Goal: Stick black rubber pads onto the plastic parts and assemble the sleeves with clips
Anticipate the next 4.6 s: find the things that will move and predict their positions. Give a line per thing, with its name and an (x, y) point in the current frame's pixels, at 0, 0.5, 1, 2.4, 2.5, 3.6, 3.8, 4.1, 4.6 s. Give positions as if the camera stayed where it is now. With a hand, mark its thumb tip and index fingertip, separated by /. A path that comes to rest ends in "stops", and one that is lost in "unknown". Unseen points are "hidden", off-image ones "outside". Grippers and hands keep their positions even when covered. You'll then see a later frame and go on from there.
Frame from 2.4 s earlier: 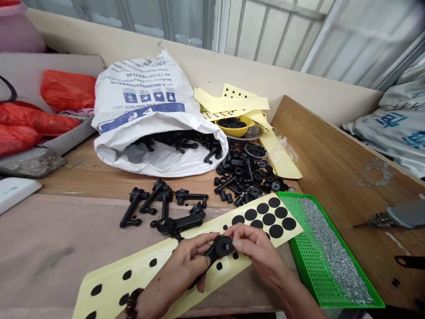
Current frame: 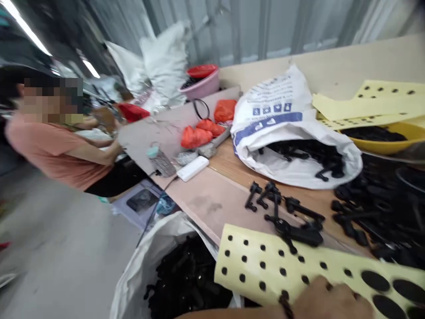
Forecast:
black plastic crank handle: (299, 234) (299, 234) (299, 234) (299, 234) (299, 234) (277, 216) (279, 215) (292, 231) (344, 290)
black rubber ring pad: hidden hidden outside outside outside outside outside outside (386, 312)

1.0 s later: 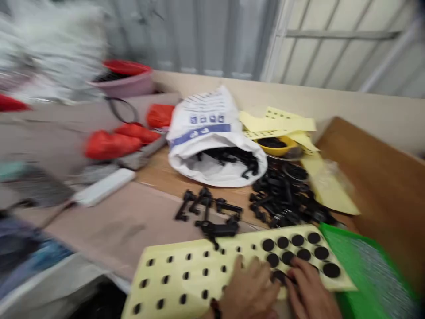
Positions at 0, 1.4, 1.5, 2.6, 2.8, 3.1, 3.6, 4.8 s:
black plastic crank handle: (219, 229) (219, 229) (219, 229) (206, 221) (207, 220) (215, 232) (250, 267) (253, 272)
black rubber ring pad: (278, 278) (279, 279) (283, 283) (277, 281) (275, 281) (280, 282) (268, 272) (260, 272)
left hand: (282, 308)/(279, 283) (265, 292)/(273, 275) (250, 276)/(263, 259) (209, 225)/(207, 214) (209, 224)/(208, 213) (218, 228)/(214, 214) (254, 279)/(258, 257) (256, 264)/(262, 263)

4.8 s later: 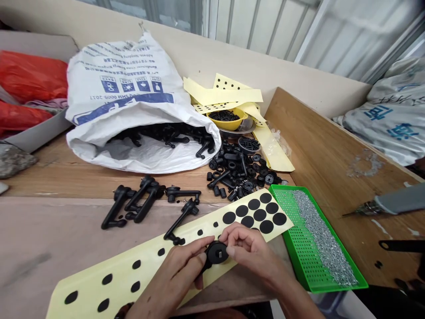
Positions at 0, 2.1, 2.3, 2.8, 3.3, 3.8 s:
left hand: (210, 249)/(219, 242) outside (183, 304)/(191, 287) (230, 259)/(230, 240) (231, 251)/(233, 236) (233, 255)/(232, 238)
right hand: (229, 253)/(236, 254) (240, 237)/(237, 232) (238, 242)/(236, 234) (241, 239)/(232, 233) (245, 232)/(236, 231) (241, 237)/(238, 243)

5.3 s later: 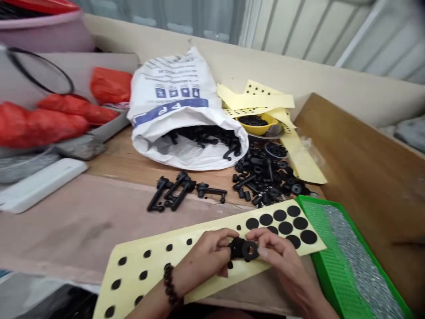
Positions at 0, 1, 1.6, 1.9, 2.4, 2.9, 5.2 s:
left hand: (230, 250)/(241, 240) (240, 241)/(250, 242) (239, 242)/(246, 241) (235, 245)/(245, 241) (235, 248)/(244, 244) (235, 247)/(244, 248) unknown
right hand: (259, 249)/(264, 256) (254, 249)/(259, 254) (253, 250)/(258, 254) (254, 249)/(257, 254) (255, 251)/(260, 255) (254, 249)/(258, 255) (250, 242)/(240, 237)

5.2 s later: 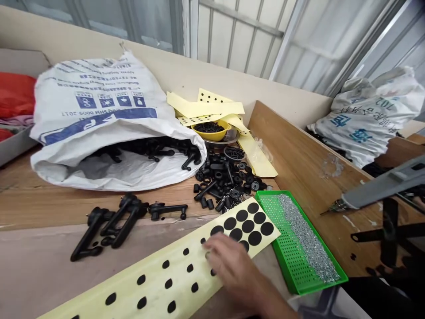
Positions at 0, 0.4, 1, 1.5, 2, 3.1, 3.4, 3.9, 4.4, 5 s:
black plastic crank handle: (167, 209) (167, 209) (167, 209) (167, 209) (167, 209) (173, 216) (183, 234) (191, 264) (190, 267) (190, 269)
black rubber ring pad: (217, 231) (217, 231) (209, 235) (205, 238) (204, 240) (214, 236) (214, 242) (204, 255) (202, 258) (200, 259)
right hand: (207, 257)/(198, 255) (219, 239)/(213, 236) (222, 234)/(216, 237) (219, 240)/(216, 242) (219, 245)/(215, 248) (224, 237)/(228, 238) (225, 241)/(229, 244) (215, 253)/(221, 258) (213, 254)/(218, 256) (212, 257)/(217, 259)

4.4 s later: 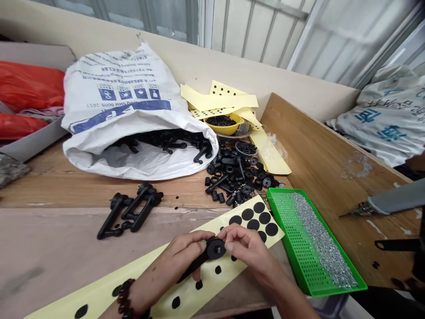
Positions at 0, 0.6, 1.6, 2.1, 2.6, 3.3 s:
black plastic crank handle: (203, 256) (202, 258) (200, 256) (172, 315) hidden hidden
black rubber ring pad: (216, 249) (214, 250) (211, 250) (177, 314) hidden hidden
left hand: (211, 240)/(222, 239) (211, 246)/(217, 241) (207, 256)/(209, 245) outside/(176, 309) outside (227, 248)/(229, 234)
right hand: (225, 246)/(229, 249) (224, 249)/(228, 251) (228, 242)/(221, 246) (201, 286)/(193, 277) unknown

